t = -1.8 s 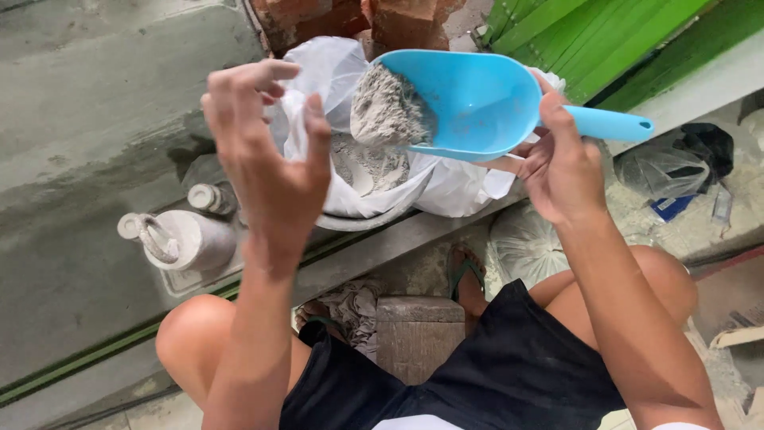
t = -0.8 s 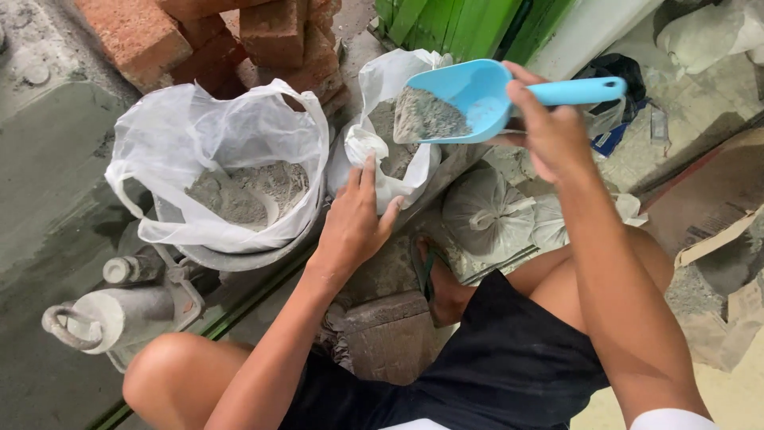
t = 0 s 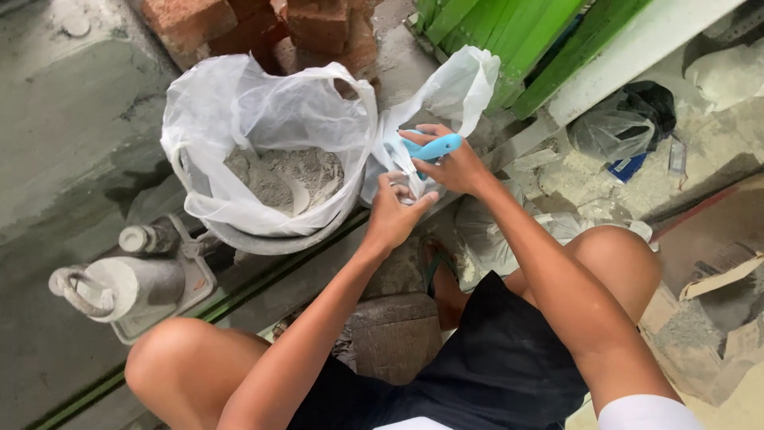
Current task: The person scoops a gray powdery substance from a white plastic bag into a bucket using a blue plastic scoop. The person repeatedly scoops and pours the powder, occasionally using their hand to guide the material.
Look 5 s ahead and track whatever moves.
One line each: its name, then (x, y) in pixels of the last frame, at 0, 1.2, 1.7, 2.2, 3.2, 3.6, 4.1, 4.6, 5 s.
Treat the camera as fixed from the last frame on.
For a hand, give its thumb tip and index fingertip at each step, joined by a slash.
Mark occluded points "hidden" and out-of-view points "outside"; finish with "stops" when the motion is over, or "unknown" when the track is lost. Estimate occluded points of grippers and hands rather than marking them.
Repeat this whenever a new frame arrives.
blue plastic scoop: (427, 146) (428, 125) (500, 49) (325, 120) (281, 161) (281, 160) (294, 138) (328, 90) (429, 60)
large white plastic bag of powder: (270, 149) (270, 149) (270, 149) (270, 149) (270, 149) (247, 155) (258, 176) (258, 157) (258, 157)
small white plastic bag of powder: (427, 122) (445, 132) (439, 140) (393, 148) stops
left hand: (433, 195)/(402, 177) (403, 166)/(373, 132) (426, 183)/(391, 137) (245, 147)/(223, 102) (202, 183)/(173, 186) (203, 185)/(216, 212) (198, 186)/(216, 208) (142, 146)/(96, 113) (200, 129)/(129, 54)
right hand: (414, 160)/(403, 131) (425, 150)/(416, 132) (541, 44)/(552, 2) (361, 146)/(356, 75) (284, 157)/(279, 133) (285, 159)/(285, 131) (318, 123)/(321, 106) (378, 81)/(368, 49) (502, 63)/(487, 33)

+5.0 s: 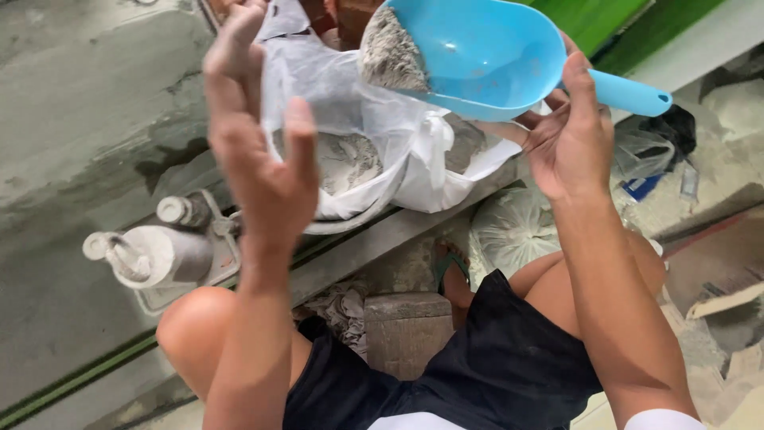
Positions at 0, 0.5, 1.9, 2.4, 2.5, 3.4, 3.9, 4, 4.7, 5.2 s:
blue plastic scoop: (495, 60) (602, 97) (553, 48) (370, 135) (357, 141) (336, 157) (346, 193) (349, 190) (350, 139) (350, 139)
large white plastic bag of powder: (334, 131) (334, 131) (334, 131) (334, 131) (312, 132) (276, 143) (344, 126) (349, 125) (336, 135) (314, 140)
left hand: (298, 100)/(251, 20) (467, 194)/(455, 132) (447, 214)/(436, 160) (267, 118)/(194, 92) (258, 128)/(228, 128) (211, 114)/(179, 93) (303, 95)/(310, 37) (297, 89)/(310, 96) (308, 127)/(249, 105) (217, 142)/(239, 155)
right hand: (575, 67)/(553, 39) (679, 96)/(656, 77) (579, 64)/(604, 14) (387, 156)/(378, 113) (364, 169)/(346, 137) (350, 183)/(326, 156) (348, 217)/(316, 211) (351, 215)/(317, 208) (358, 168)/(331, 153) (349, 155)/(329, 128)

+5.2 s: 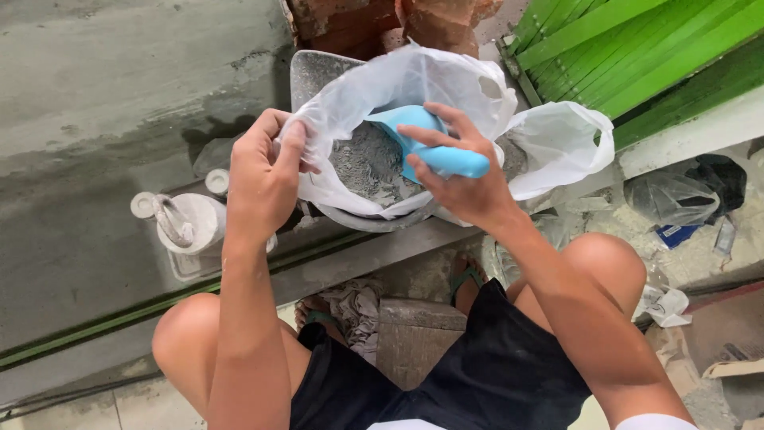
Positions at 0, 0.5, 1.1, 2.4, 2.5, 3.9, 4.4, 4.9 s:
blue plastic scoop: (418, 141) (403, 149) (395, 145) (541, 123) (591, 117) (676, 100) (511, 128) (412, 141)
left hand: (297, 125)/(312, 140) (281, 127)/(297, 108) (322, 143)/(322, 100) (365, 137)/(360, 125) (462, 160)/(456, 131) (521, 219)/(512, 175) (344, 139)/(262, 112) (318, 160)/(318, 187)
right hand: (413, 157)/(400, 127) (404, 157)/(392, 129) (405, 140)/(403, 116) (637, 114)/(589, 92) (697, 120)/(646, 100) (719, 106)/(761, 66) (567, 152)/(562, 89) (406, 166)/(392, 139)

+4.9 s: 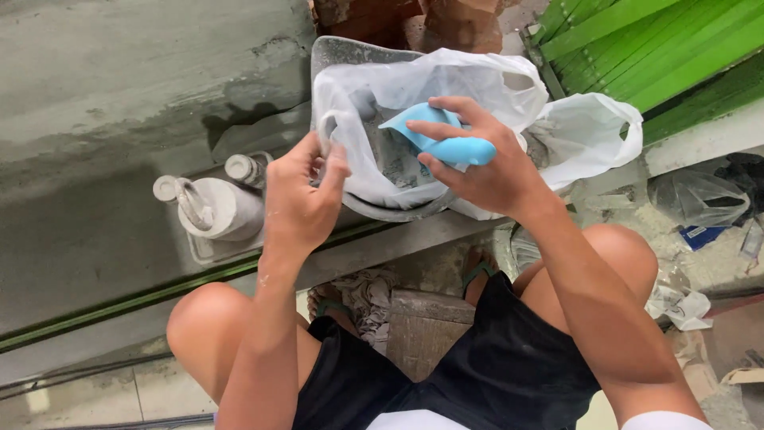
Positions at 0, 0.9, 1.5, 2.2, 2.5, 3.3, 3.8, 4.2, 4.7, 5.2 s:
blue plastic scoop: (432, 131) (406, 180) (446, 140) (421, 154) (424, 133) (422, 142) (418, 138) (439, 122) (501, 112) (608, 102)
large white plastic bag of powder: (403, 125) (445, 127) (416, 136) (411, 133) (410, 140) (388, 112) (395, 128) (396, 140) (402, 139) (405, 129)
left hand: (337, 149)/(336, 176) (477, 90)/(501, 43) (470, 7)/(494, 8) (421, 114)/(384, 53) (359, 116)/(343, 139) (409, 144)/(359, 149) (335, 170)/(341, 183) (332, 157)/(339, 171) (338, 132)/(324, 153) (460, 135)/(444, 81)
right hand: (425, 157)/(412, 129) (383, 202)/(374, 175) (430, 167)/(413, 131) (416, 183)/(401, 145) (415, 160)/(404, 129) (425, 150)/(423, 116) (445, 135)/(442, 114) (484, 116)/(472, 95) (571, 105)/(541, 82) (733, 115)/(679, 80)

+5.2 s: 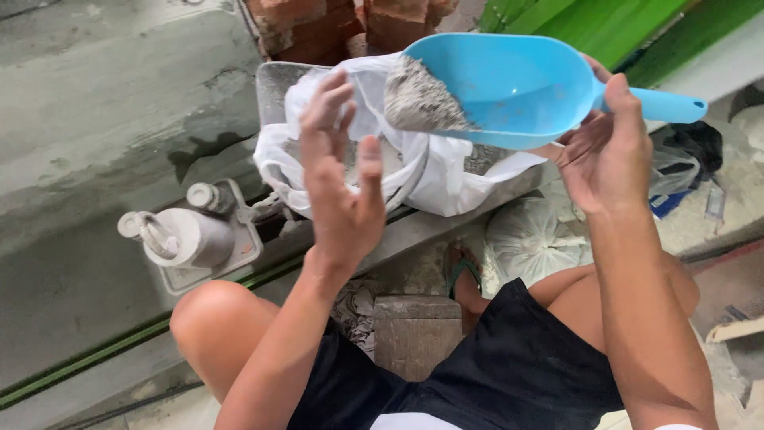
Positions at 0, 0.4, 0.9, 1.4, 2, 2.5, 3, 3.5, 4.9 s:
blue plastic scoop: (519, 91) (616, 113) (552, 136) (514, 127) (560, 48) (396, 133) (366, 181) (360, 223) (379, 145)
large white plastic bag of powder: (340, 137) (340, 137) (340, 137) (340, 137) (340, 137) (331, 149) (337, 150) (350, 175) (340, 152)
small white plastic bag of powder: (475, 170) (475, 170) (486, 152) (496, 148) (484, 145) stops
left hand: (370, 136)/(350, 90) (484, 167)/(480, 108) (477, 189)/(459, 139) (485, 194)/(469, 137) (410, 151)/(405, 119) (297, 166)/(270, 174) (312, 107)/(321, 82) (346, 159)/(361, 163) (281, 151)/(292, 178)
right hand: (616, 87)/(578, 64) (711, 114)/(674, 96) (580, 129)/(577, 117) (507, 148)/(506, 113) (669, 72)/(654, 13) (425, 156)/(411, 119) (400, 212)/(345, 201) (403, 236)/(350, 249) (384, 171)/(366, 151)

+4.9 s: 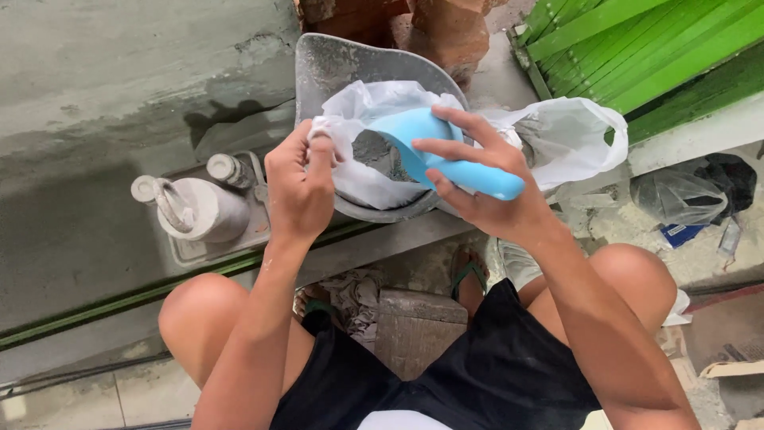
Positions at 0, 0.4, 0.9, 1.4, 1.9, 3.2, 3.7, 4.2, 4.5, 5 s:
blue plastic scoop: (432, 146) (425, 156) (421, 150) (425, 145) (402, 149) (644, 111) (647, 171) (551, 159) (559, 145) (687, 103)
large white plastic bag of powder: (380, 143) (389, 137) (401, 133) (401, 128) (392, 127) (391, 133) stops
small white plastic bag of powder: (555, 143) (555, 143) (555, 143) (555, 143) (555, 143) (555, 143) (517, 170) (518, 154) (519, 151) (542, 161)
left hand: (324, 137)/(331, 167) (334, 147)/(345, 114) (356, 162)/(368, 127) (354, 175)/(369, 131) (347, 165)/(349, 126) (531, 181)/(520, 175) (511, 136)/(507, 128) (500, 101)/(501, 110) (489, 97)/(500, 105) (540, 122)/(529, 92)
right hand: (433, 174)/(417, 150) (426, 183)/(404, 165) (420, 178)/(403, 162) (423, 171)/(407, 151) (412, 151)/(407, 127) (747, 148)/(710, 117) (714, 179)/(701, 169) (564, 163)/(566, 144) (551, 166)/(562, 135) outside

